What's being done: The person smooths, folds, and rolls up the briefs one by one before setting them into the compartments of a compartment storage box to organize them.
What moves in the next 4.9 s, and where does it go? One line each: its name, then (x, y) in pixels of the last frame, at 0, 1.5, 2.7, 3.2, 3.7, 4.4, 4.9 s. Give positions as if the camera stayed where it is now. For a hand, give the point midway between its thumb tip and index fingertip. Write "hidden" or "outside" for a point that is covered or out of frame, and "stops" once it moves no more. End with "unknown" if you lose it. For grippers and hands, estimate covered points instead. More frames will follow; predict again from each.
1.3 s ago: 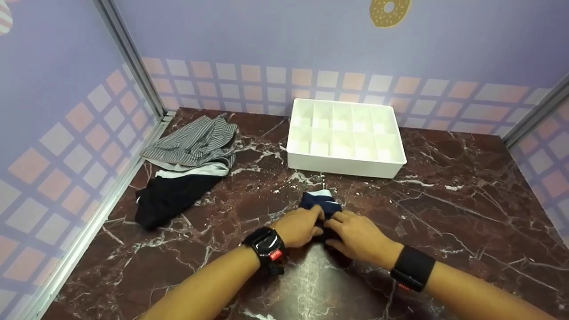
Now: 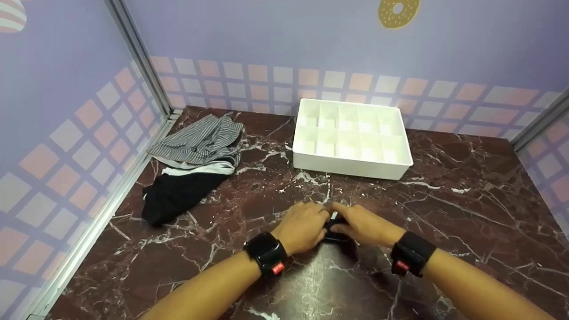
navy blue briefs: (334, 227) (325, 220) (362, 138) (369, 142) (372, 149) stops
black briefs with white trim: (180, 193) (180, 193) (180, 193) (180, 193) (188, 191) (278, 226) (309, 238)
left hand: (321, 222) (316, 216) (313, 208) (287, 189) (179, 179) (264, 214) (303, 256)
right hand: (326, 218) (322, 216) (364, 147) (362, 148) (351, 149) (308, 195) (328, 203)

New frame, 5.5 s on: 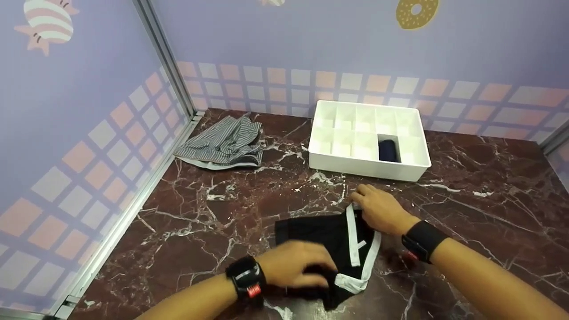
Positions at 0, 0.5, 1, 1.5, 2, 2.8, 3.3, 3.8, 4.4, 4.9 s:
black briefs with white trim: (327, 249) (322, 263) (324, 264) (333, 253) (324, 240) (333, 228) (334, 227) (334, 228) (332, 227) (329, 228)
left hand: (326, 272) (295, 242) (304, 236) (300, 268) unknown
right hand: (353, 200) (317, 231) (305, 227) (341, 192) (369, 197) (364, 205) (378, 226) (366, 205) (311, 181) (279, 181)

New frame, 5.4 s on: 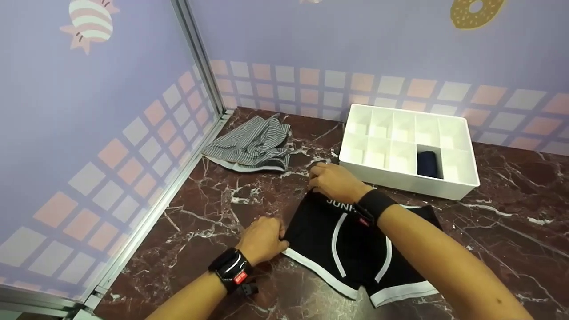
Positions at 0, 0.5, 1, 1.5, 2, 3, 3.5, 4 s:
black briefs with white trim: (360, 246) (368, 247) (400, 245) (401, 231) (412, 239) (403, 254) (401, 260) (383, 253)
left hand: (281, 237) (319, 229) (384, 237) (440, 252) (468, 263) (383, 291) (355, 277) (336, 242)
right hand: (309, 186) (339, 177) (378, 179) (414, 184) (432, 197) (376, 213) (390, 215) (398, 219)

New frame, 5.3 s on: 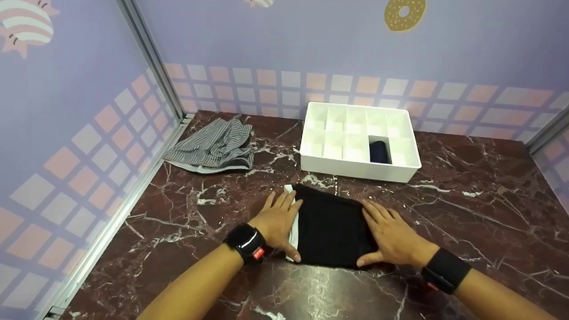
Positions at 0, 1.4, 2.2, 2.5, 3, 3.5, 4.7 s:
black briefs with white trim: (331, 228) (329, 226) (329, 225) (329, 224) (329, 224) (329, 221) (328, 207)
left hand: (298, 226) (298, 246) (299, 246) (299, 241) (294, 243) (299, 228) (298, 192)
right hand: (357, 233) (352, 247) (351, 253) (352, 253) (352, 251) (355, 241) (348, 194)

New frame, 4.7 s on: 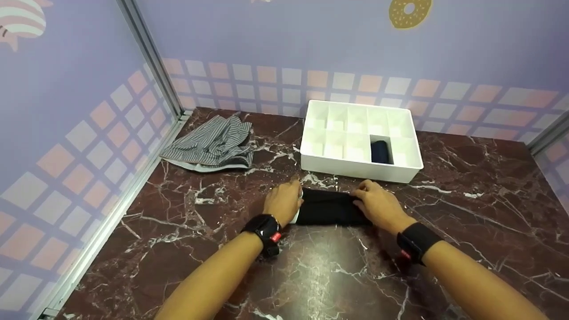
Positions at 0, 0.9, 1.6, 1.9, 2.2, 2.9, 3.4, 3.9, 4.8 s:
black briefs with white trim: (329, 208) (327, 208) (334, 224) (338, 225) (339, 226) (335, 222) (334, 217) stops
left hand: (298, 192) (299, 202) (320, 249) (329, 260) (329, 256) (325, 252) (324, 238) (323, 238) (322, 229)
right hand: (349, 194) (350, 212) (346, 200) (342, 199) (342, 199) (347, 234) (342, 246) (337, 233) (336, 235)

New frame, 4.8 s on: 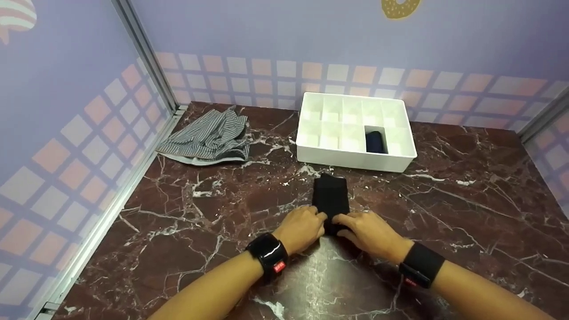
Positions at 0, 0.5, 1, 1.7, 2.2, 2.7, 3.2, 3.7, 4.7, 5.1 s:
left hand: (319, 218) (318, 211) (316, 210) (315, 215) (316, 213) (311, 212) (312, 207) (317, 211) (321, 212) (322, 203)
right hand: (333, 223) (333, 215) (333, 208) (331, 218) (330, 213) stops

